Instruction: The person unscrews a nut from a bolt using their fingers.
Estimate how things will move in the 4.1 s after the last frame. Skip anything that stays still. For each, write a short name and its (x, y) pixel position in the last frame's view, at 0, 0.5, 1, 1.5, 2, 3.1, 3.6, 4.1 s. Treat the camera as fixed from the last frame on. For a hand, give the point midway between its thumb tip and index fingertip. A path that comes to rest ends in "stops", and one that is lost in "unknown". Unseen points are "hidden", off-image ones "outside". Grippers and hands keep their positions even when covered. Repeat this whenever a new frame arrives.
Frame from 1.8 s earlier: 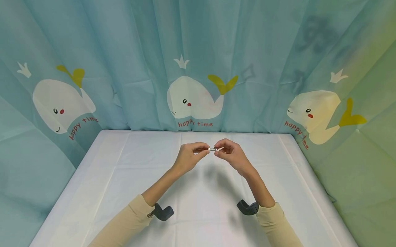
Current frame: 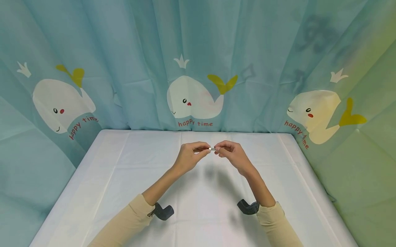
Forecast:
silver metal bolt: (212, 149) (212, 149) (213, 149) (213, 149) (213, 149) (209, 151) (205, 158) (203, 163)
small silver nut: (216, 149) (217, 149) (217, 149) (218, 149) (218, 149) (217, 153) (218, 159) (221, 164)
left hand: (210, 150) (210, 150) (211, 150) (211, 150) (211, 151) (206, 152) (202, 159) (200, 164)
right hand: (215, 149) (215, 151) (216, 148) (215, 151) (215, 151) (217, 154) (217, 161) (220, 166)

